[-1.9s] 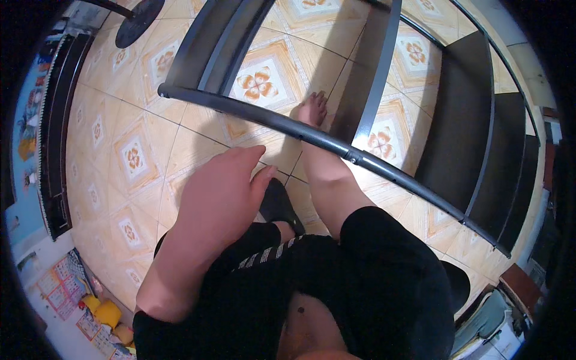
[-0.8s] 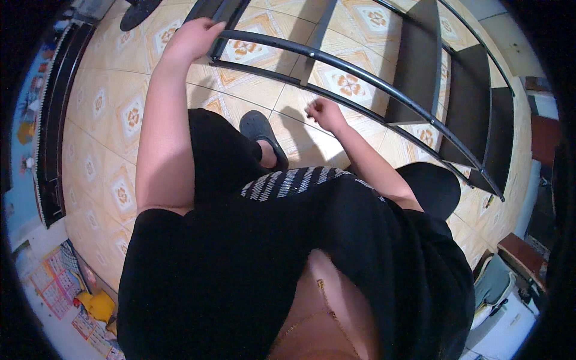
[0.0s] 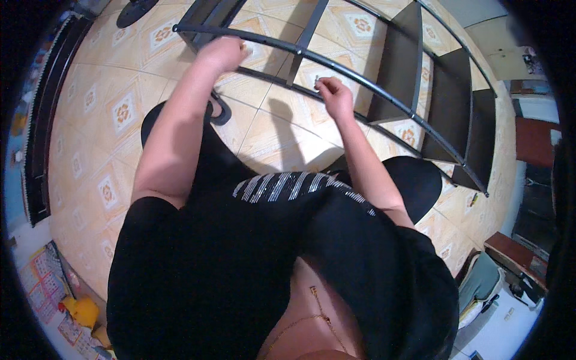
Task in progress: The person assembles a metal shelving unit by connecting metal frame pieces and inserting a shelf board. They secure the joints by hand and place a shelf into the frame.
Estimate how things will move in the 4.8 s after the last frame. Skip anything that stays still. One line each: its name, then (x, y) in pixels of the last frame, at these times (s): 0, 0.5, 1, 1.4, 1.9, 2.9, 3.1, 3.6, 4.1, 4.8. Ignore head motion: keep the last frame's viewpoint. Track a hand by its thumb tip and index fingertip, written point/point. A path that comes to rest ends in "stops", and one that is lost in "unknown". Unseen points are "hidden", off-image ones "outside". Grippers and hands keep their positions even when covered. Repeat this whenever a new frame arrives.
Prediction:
small metal hex key: (317, 81) (303, 60) (303, 59) (303, 59) (299, 58) (302, 61) (303, 56) (304, 43) (311, 47) hidden
left hand: (251, 53)/(240, 50) (258, 39)/(248, 38) (268, 45)/(257, 46) (271, 48)/(260, 48) (277, 62)/(271, 65) (294, 54)/(299, 62) (296, 52)/(291, 57) (301, 54)/(297, 50) (303, 54)/(303, 54) (279, 55)/(280, 57)
right hand: (318, 84)/(318, 83) (304, 64)/(307, 63) (304, 63)/(307, 61) (303, 61)/(312, 66) (291, 57)/(292, 68) (323, 47)/(325, 58) (318, 49)/(317, 48) (306, 46)/(305, 42) (314, 49)/(314, 49) (308, 65)/(309, 71)

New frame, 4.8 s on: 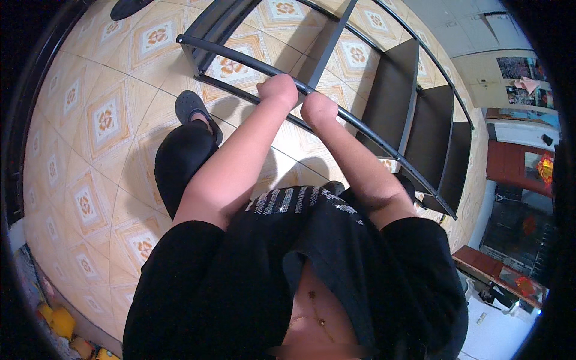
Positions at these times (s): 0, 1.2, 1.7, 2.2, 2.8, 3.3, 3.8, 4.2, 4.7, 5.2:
small metal hex key: hidden hidden hidden hidden hidden (302, 92) (320, 95) (318, 94) (316, 93) (314, 91)
left hand: (286, 91)/(286, 92) (308, 86)/(303, 87) (308, 89)/(307, 88) (307, 89)/(306, 90) (292, 89)/(286, 87) (296, 88)/(297, 97) (307, 91)/(298, 98) (306, 91)/(299, 93) (305, 93)/(302, 90) (295, 92)/(292, 94)
right hand: (311, 104)/(311, 109) (324, 93)/(322, 89) (320, 89)/(316, 84) (321, 98)/(323, 97) (308, 97)/(308, 105) (303, 90)/(295, 92) (325, 90)/(321, 94) (314, 84)/(308, 77) (310, 87)/(315, 85) (320, 99)/(327, 103)

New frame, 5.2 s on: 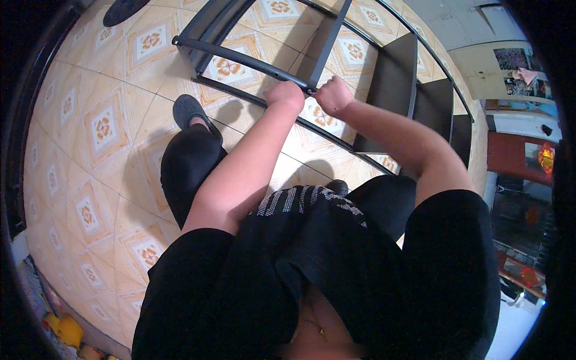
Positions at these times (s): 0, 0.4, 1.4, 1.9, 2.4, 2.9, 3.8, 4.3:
small metal hex key: (313, 91) (306, 94) (297, 95) hidden hidden hidden (296, 83) (290, 87)
left hand: (294, 93)/(291, 95) (298, 97)/(287, 100) (293, 96)/(300, 100) (283, 82)/(284, 92) (298, 82)/(286, 83) (307, 80)/(290, 84) (297, 77)/(294, 85) (299, 90)/(284, 94)
right hand: (320, 99)/(327, 102) (302, 93)/(302, 109) (317, 131)/(316, 137) (340, 121)/(355, 107) (333, 128)/(350, 115) stops

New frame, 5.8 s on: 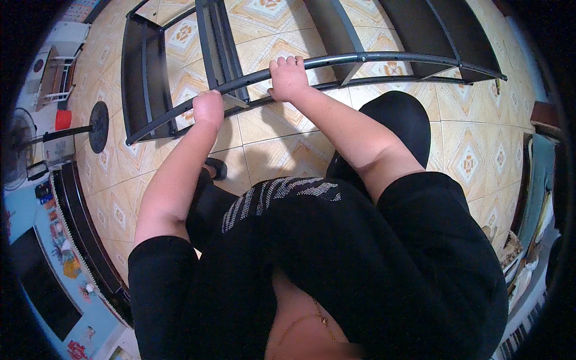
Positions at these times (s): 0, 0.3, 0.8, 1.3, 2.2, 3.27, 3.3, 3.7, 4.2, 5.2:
small metal hex key: hidden hidden hidden hidden hidden hidden hidden hidden (107, 133) (141, 158)
left hand: (213, 99)/(212, 101) (205, 103)/(205, 102) (174, 175)/(180, 175) (152, 271)/(157, 268) (239, 203)/(238, 206) (195, 181)/(197, 184) (187, 177)/(190, 181) (85, 185)/(88, 178) (99, 130)/(106, 131) (139, 152)/(146, 161)
right hand: (276, 88)/(277, 69) (276, 81)/(275, 67) (277, 79)/(276, 65) (244, 83)/(245, 79) (326, 168)/(330, 170) (250, 179)/(253, 180) (246, 176)/(249, 177) (206, 92)/(216, 89) (239, 148)/(248, 148) (138, 164)/(146, 158)

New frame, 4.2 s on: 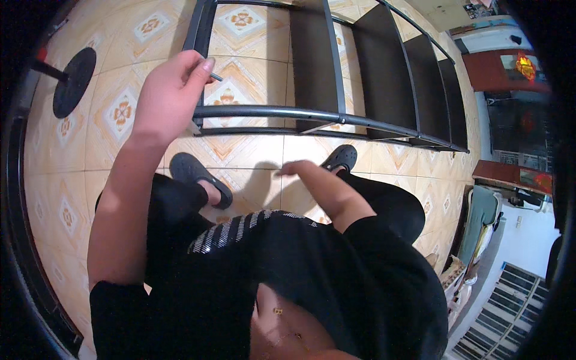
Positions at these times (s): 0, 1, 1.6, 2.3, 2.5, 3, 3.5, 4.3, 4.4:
small metal hex key: (215, 76) (191, 148) (190, 115) (191, 113) (190, 115) (192, 116) (188, 108) hidden hidden
left hand: (209, 61)/(205, 72) (190, 138)/(190, 155) (180, 109)/(182, 100) (185, 108)/(182, 112) (189, 108)/(190, 116) (188, 108)/(190, 114) (190, 113)/(184, 118) stops
right hand: (275, 171)/(279, 172) (194, 156)/(203, 150) (194, 123)/(200, 126) (195, 120)/(201, 125) (192, 119)/(199, 124) (192, 121)/(202, 130) (207, 84)/(210, 81) (195, 100)/(197, 106) (193, 99)/(197, 106)

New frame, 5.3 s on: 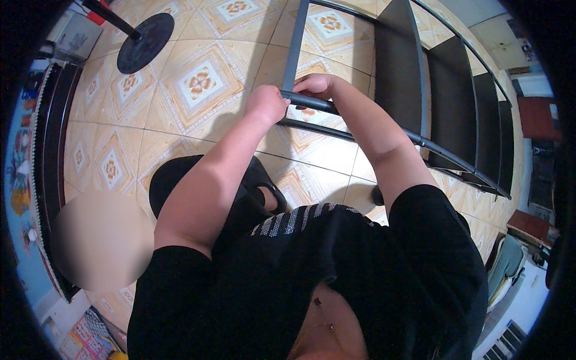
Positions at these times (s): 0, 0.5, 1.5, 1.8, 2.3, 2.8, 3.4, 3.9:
left hand: (288, 103)/(279, 104) (287, 102)/(276, 105) (285, 99)/(282, 108) (285, 101)/(281, 106) (275, 97)/(281, 98) (286, 89)/(277, 85) (282, 95)/(283, 84) (277, 104)/(286, 110)
right hand: (288, 92)/(287, 95) (288, 90)/(289, 94) (284, 95)/(296, 88) (278, 97)/(293, 89) (279, 97)/(297, 92) (289, 89)/(296, 83) (303, 102)/(306, 100) (283, 110)/(287, 113)

